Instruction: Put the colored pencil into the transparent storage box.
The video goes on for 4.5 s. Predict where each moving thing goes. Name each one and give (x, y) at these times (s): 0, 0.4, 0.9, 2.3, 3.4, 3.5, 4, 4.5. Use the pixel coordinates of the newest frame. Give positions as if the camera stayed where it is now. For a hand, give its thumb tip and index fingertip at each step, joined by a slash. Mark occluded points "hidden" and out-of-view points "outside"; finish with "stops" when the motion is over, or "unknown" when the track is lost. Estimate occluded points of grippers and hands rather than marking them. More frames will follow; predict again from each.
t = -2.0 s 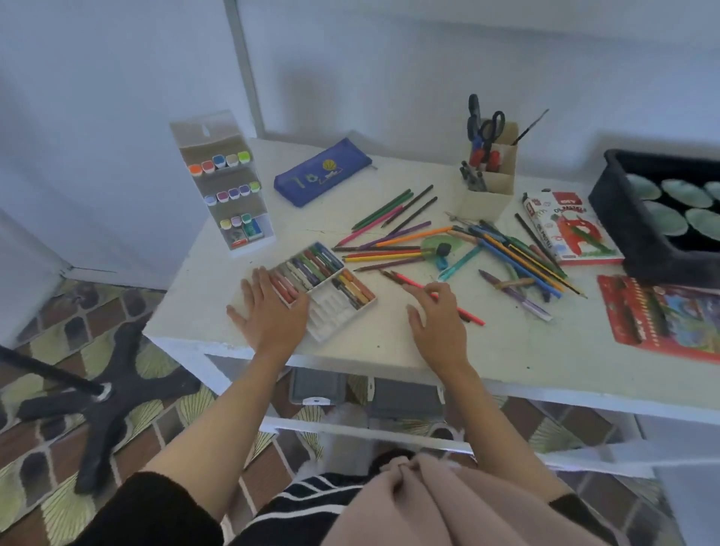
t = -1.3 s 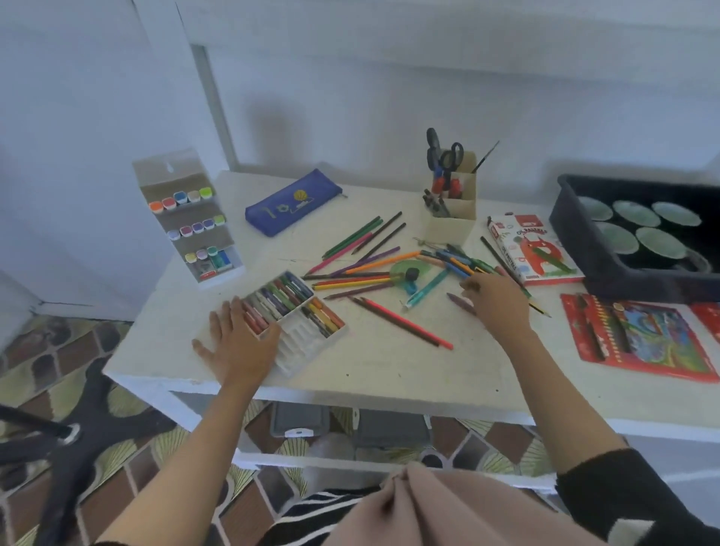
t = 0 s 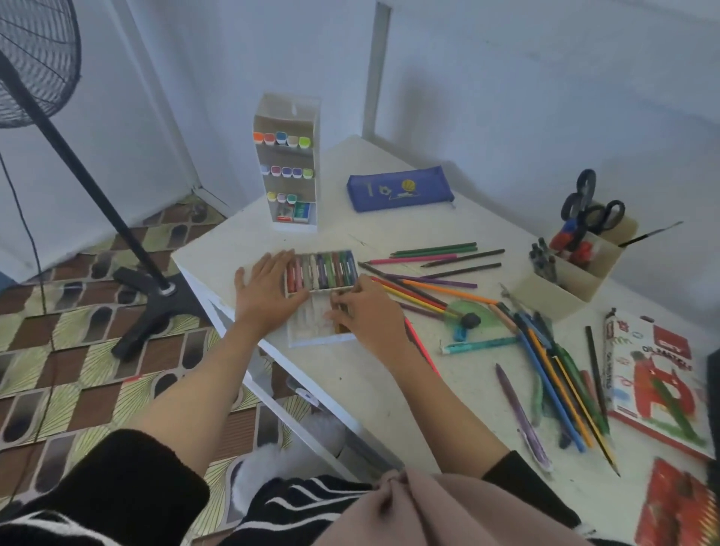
green oil pastel: hidden hidden hidden hidden (493, 295) (482, 290) (342, 310) hidden
right hand: (327, 309)/(333, 297) (501, 296)/(500, 294) (502, 314)/(511, 316) (325, 305)/(328, 305) (492, 285)/(497, 281) (491, 279)/(496, 272) (344, 318)/(350, 312) (339, 342)/(321, 329)

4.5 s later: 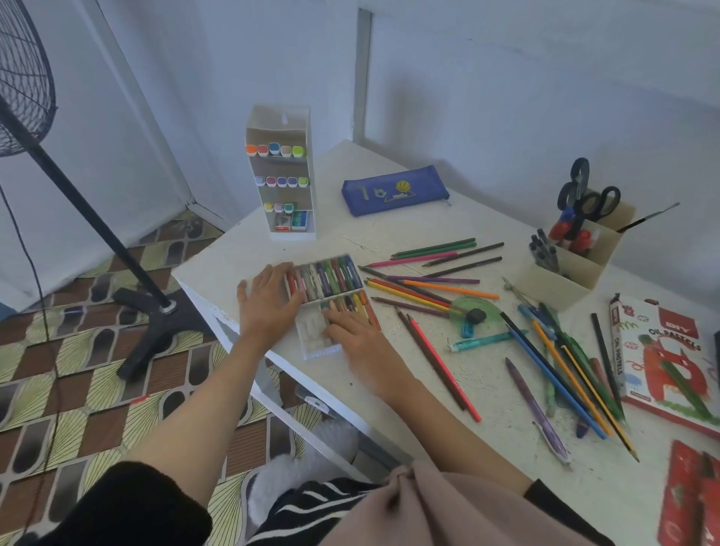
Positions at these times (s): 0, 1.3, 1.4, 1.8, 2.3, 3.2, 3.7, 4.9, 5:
blue oil pastel: hidden (529, 310) (529, 310) (536, 302) (457, 286) (321, 325) stops
right hand: (346, 348)/(326, 336) (540, 318)/(551, 321) (534, 319)/(549, 324) (527, 307)/(543, 309) (455, 285)/(456, 284) (305, 317)/(323, 280) (541, 333)/(529, 323) (554, 359)/(570, 347) (552, 354)/(567, 344)

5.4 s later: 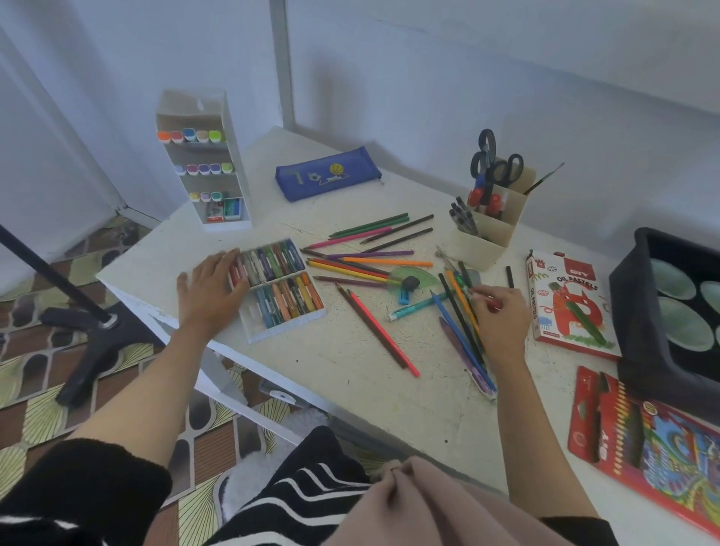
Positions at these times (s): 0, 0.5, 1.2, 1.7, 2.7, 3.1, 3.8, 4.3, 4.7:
red oil pastel: (493, 302) (323, 294) (256, 292) (257, 316) stops
dark purple oil pastel: hidden (504, 362) (504, 362) (504, 362) (512, 365) (513, 363) (504, 359) (275, 307) (247, 300)
left hand: (242, 276)/(234, 250) (234, 272)/(234, 249) (227, 275)/(228, 249) (227, 274)/(229, 251) (403, 327)/(422, 303) (406, 328)/(422, 310) (397, 330)/(418, 321) (246, 271)/(258, 248) (225, 267)/(235, 245)
right hand: (476, 293)/(474, 284) (325, 297)/(320, 285) (251, 294)/(251, 282) (234, 300)/(257, 276) (501, 358)/(512, 361) (490, 357)/(506, 357) (506, 357)/(519, 349) (282, 294)/(284, 277) (244, 306)/(242, 298)

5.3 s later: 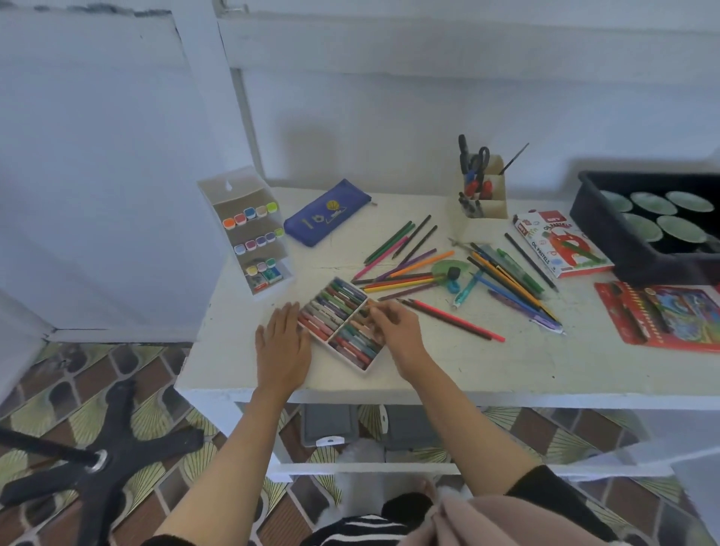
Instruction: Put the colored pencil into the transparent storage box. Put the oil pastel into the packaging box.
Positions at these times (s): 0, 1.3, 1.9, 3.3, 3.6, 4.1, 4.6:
red and white oil pastel box: (561, 243) (559, 241) (591, 170) outside outside (507, 223) (463, 359)
left hand: (302, 326)/(295, 302) (534, 256)/(530, 241) (585, 172)/(585, 161) outside outside (374, 316)/(402, 265) (357, 374)/(397, 305)
right hand: (372, 312)/(366, 312) (535, 250)/(567, 215) (585, 184)/(622, 140) outside outside (465, 225)/(473, 187) (438, 393)/(438, 335)

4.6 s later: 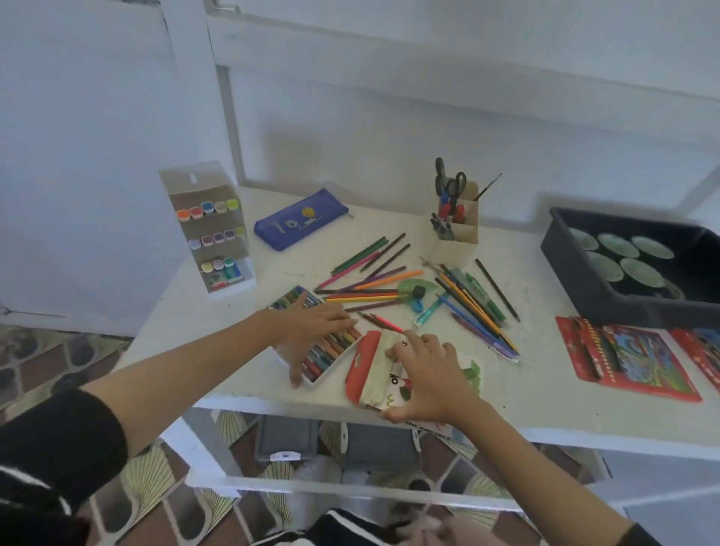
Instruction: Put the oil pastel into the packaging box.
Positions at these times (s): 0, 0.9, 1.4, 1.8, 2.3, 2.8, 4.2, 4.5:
clear plastic pastel tray: (315, 334) (307, 351) (305, 352) (321, 354) (331, 345) (319, 256) hidden hidden
red and white oil pastel box: (414, 381) (388, 383) (386, 384) (380, 380) (377, 379) (323, 305) (278, 316) (277, 314)
left hand: (303, 387)/(355, 319) (323, 400)/(352, 321) (305, 392)/(304, 300) (317, 373)/(303, 310) (347, 363)/(343, 322) (303, 314)/(291, 241) (246, 279)/(250, 277) (247, 280)/(252, 284)
right hand: (382, 414)/(392, 353) (349, 412)/(357, 353) (342, 412)/(355, 353) (333, 408)/(352, 352) (333, 402)/(354, 349) (289, 303)/(340, 268) (295, 269)/(301, 266) (301, 278)/(303, 272)

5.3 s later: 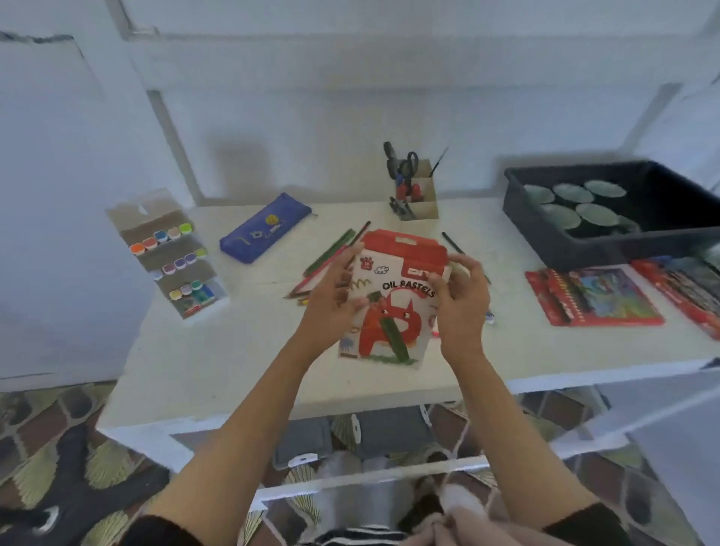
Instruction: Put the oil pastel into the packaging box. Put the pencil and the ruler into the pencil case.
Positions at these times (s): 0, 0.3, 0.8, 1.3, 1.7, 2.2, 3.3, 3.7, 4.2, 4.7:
red and white oil pastel box: (393, 299) (535, 319) (676, 362) (668, 330) (654, 305) (664, 305) hidden hidden hidden hidden
red colored pencil package: (593, 297) (593, 297) (599, 288) (554, 298) (536, 299) (544, 299) (493, 266) hidden hidden hidden
blue pencil case: (264, 227) (264, 227) (264, 227) (264, 227) (264, 227) (264, 227) (263, 235) (298, 180) (326, 2) (332, 9)
left hand: (367, 292)/(363, 244) (506, 305)/(504, 258) (612, 313)/(613, 292) (575, 324)/(566, 316) (545, 318)/(538, 319) (507, 309)/(512, 300) (266, 252)/(257, 248) (285, 196)/(286, 203) outside outside
right hand: (432, 271)/(445, 260) (570, 314)/(583, 307) outside (663, 316)/(686, 298) (641, 289)/(638, 278) (549, 299)/(540, 294) (314, 258)/(306, 255) (296, 158)/(311, 154) outside outside

